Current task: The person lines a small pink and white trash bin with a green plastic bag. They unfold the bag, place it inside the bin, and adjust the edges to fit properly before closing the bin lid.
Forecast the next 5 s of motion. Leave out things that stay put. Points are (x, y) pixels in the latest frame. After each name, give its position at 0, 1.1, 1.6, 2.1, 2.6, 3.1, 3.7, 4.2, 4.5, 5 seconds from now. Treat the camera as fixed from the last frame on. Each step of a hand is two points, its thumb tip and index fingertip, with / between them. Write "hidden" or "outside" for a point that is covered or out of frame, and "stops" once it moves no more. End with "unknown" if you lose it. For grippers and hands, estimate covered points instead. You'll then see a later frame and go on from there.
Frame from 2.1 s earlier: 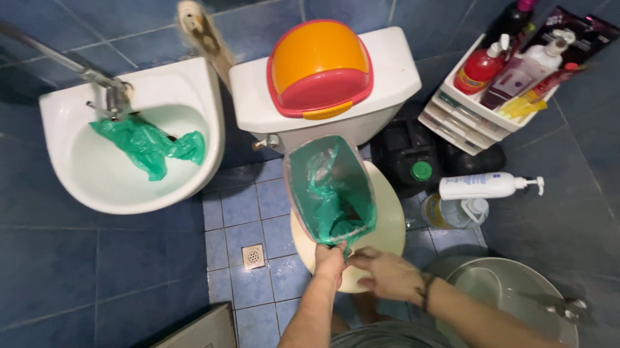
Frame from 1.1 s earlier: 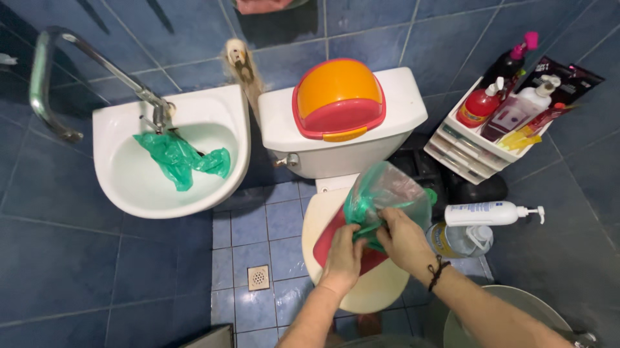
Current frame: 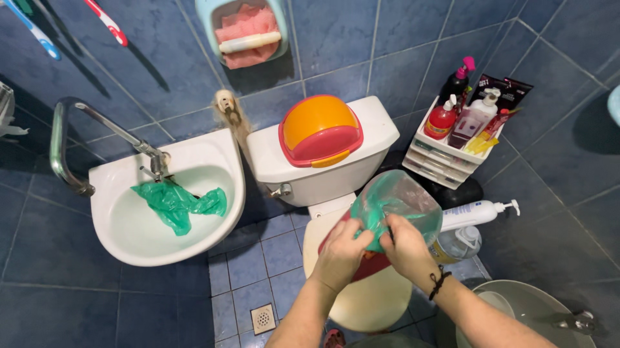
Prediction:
small pink trash bin: (383, 222) (381, 209) (380, 219) (403, 225) (404, 229) (373, 230) (379, 221) (389, 225) stops
green plastic bag: (393, 206) (379, 211) (377, 222) (399, 237) (402, 239) (371, 241) (375, 240) (387, 247) stops
left hand: (366, 246)/(371, 238) (350, 248)/(343, 237) (342, 242)/(341, 246) (356, 252)/(350, 253) (359, 252)/(362, 248) (348, 263)/(351, 264) (356, 233)/(352, 213) (355, 246)/(355, 216) stops
right hand: (384, 235)/(384, 224) (367, 253)/(364, 242) (371, 258)/(366, 257) (385, 256)/(381, 250) (382, 254)/(384, 252) (379, 267)/(373, 267) (363, 266)/(362, 262) (359, 261)/(358, 258) (362, 260)/(361, 257) (369, 253)/(361, 246)

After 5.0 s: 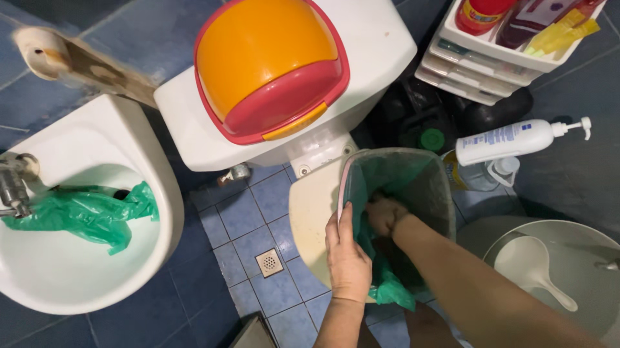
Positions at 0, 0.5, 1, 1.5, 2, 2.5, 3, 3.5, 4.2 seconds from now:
small pink trash bin: (397, 217) (374, 207) (352, 207) (351, 209) (354, 205) (341, 228) (327, 272) (335, 278) (359, 263)
green plastic bag: (393, 220) (372, 211) (355, 215) (352, 216) (356, 223) (344, 220) (335, 241) (344, 243) (360, 253)
left hand: (351, 243)/(348, 203) (341, 248)/(324, 209) (320, 235)/(307, 204) (379, 289)/(371, 268) (351, 268)/(360, 253) (364, 237)/(365, 232) (352, 219)/(349, 208) (327, 228)/(315, 213) (374, 231)/(375, 216)
right hand: (371, 218)/(361, 206) (383, 230)/(365, 218) (398, 216)/(382, 186) (394, 209)/(383, 179) (392, 233)/(425, 185) (407, 266)/(409, 231) (415, 316)/(403, 269) (419, 329)/(412, 278) (433, 313)/(423, 269)

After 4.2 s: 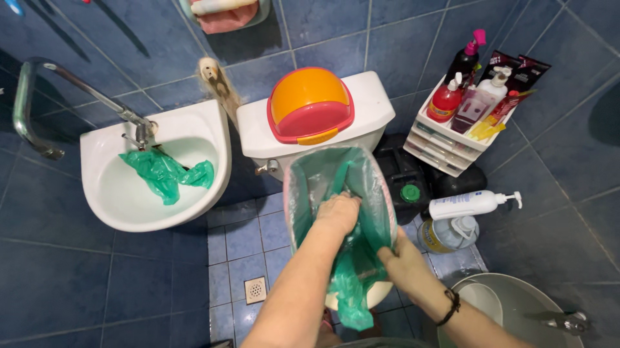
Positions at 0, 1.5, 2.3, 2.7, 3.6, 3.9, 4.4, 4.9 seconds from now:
small pink trash bin: (339, 215) (341, 205) (342, 203) (336, 205) (335, 203) (332, 200) (327, 198) (373, 256)
green plastic bag: (341, 218) (342, 212) (343, 211) (338, 214) (338, 211) (334, 207) (330, 196) (343, 211)
left hand: (352, 209)/(355, 206) (347, 272)/(358, 263) (345, 258)/(334, 251) (338, 259)/(334, 251) (342, 254)/(335, 251) (335, 248)/(317, 234) (336, 232)/(339, 222) (341, 223)/(340, 199)
right hand: (381, 250)/(378, 227) (369, 231)/(369, 213) (365, 227)/(367, 213) (362, 243)/(371, 233) (355, 249)/(351, 249) (354, 245)/(351, 242) (362, 227)/(359, 225) (362, 214)/(360, 205)

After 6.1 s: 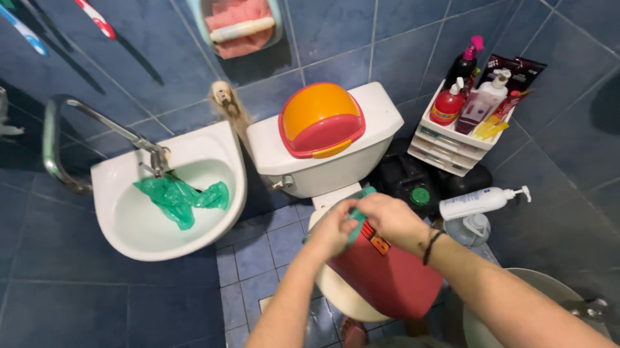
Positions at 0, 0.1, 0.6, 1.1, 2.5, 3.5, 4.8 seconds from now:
small pink trash bin: (382, 261) (385, 262) (405, 250) (412, 241) (380, 228) (369, 221) (339, 216)
green plastic bag: (355, 217) (357, 211) (370, 198) (375, 195) (343, 196) (336, 203) (330, 206)
left hand: (356, 223)/(357, 200) (355, 218)/(358, 196) (364, 207)/(366, 189) (374, 206)/(372, 186) (369, 214)/(362, 186) (373, 219)/(371, 190) (371, 238)/(373, 198)
right hand: (369, 220)/(367, 213) (373, 222)/(367, 219) (386, 211)/(379, 202) (392, 195)/(385, 188) (376, 205)/(382, 195) (375, 203)/(378, 195) (377, 207)/(378, 209)

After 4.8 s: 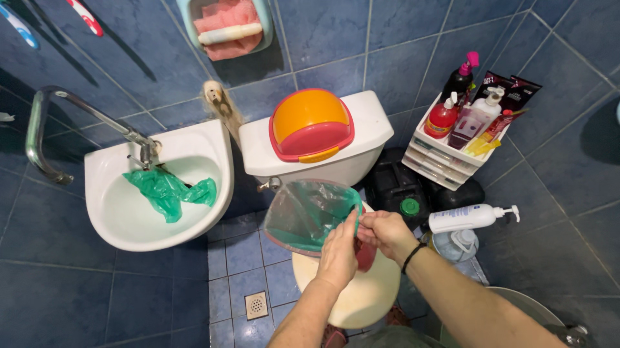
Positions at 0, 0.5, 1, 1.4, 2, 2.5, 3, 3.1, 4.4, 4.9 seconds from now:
small pink trash bin: (322, 224) (328, 227) (329, 226) (331, 224) (323, 209) (322, 212) (333, 221) (332, 221) (336, 233) (345, 240)
green plastic bag: (313, 214) (319, 218) (320, 217) (321, 215) (321, 206) (322, 208) (334, 222) (334, 223) (336, 235) (345, 241)
left hand: (350, 249)/(355, 209) (349, 253)/(351, 213) (348, 247)/(346, 215) (340, 245)/(343, 214) (339, 253)/(337, 213) (337, 252)/(340, 214) (357, 263)/(353, 235) (354, 264)/(352, 238) (304, 259)/(289, 238) (303, 221)/(289, 214)
right hand: (361, 217)/(363, 219) (360, 224)/(358, 224) (364, 227)/(364, 225) (356, 222)/(356, 230) (359, 227)/(356, 229) (356, 222)/(346, 224) (369, 228)/(375, 222) (369, 234)/(374, 226) (362, 224)/(373, 214) (379, 229)/(390, 223)

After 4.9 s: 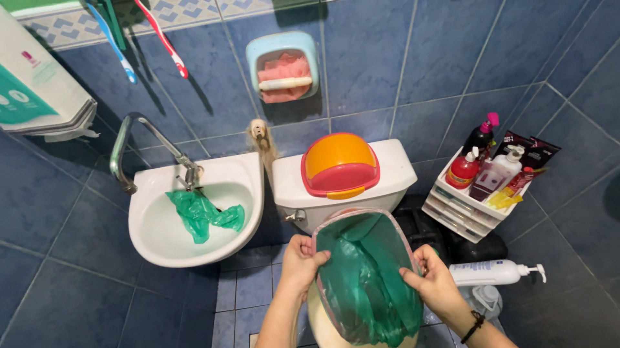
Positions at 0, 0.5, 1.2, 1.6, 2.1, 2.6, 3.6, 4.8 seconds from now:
small pink trash bin: (368, 276) (380, 282) (373, 287) (379, 275) (368, 258) (372, 263) (367, 269) (375, 270)
green plastic bag: (368, 278) (382, 299) (375, 289) (381, 277) (369, 259) (373, 263) stops
left hand: (329, 254)/(317, 245) (347, 275)/(336, 263) (331, 249)/(319, 249) (339, 243)/(316, 234) (317, 227)/(303, 231) (320, 231)/(303, 235) (339, 244)/(322, 244) (345, 232)/(330, 235)
right hand: (401, 270)/(412, 265) (397, 246)/(410, 241) (374, 250)/(389, 231) (367, 238)/(388, 221) (368, 223)/(369, 200) (369, 218)/(373, 206) (377, 215)/(389, 206) (389, 245)/(388, 239)

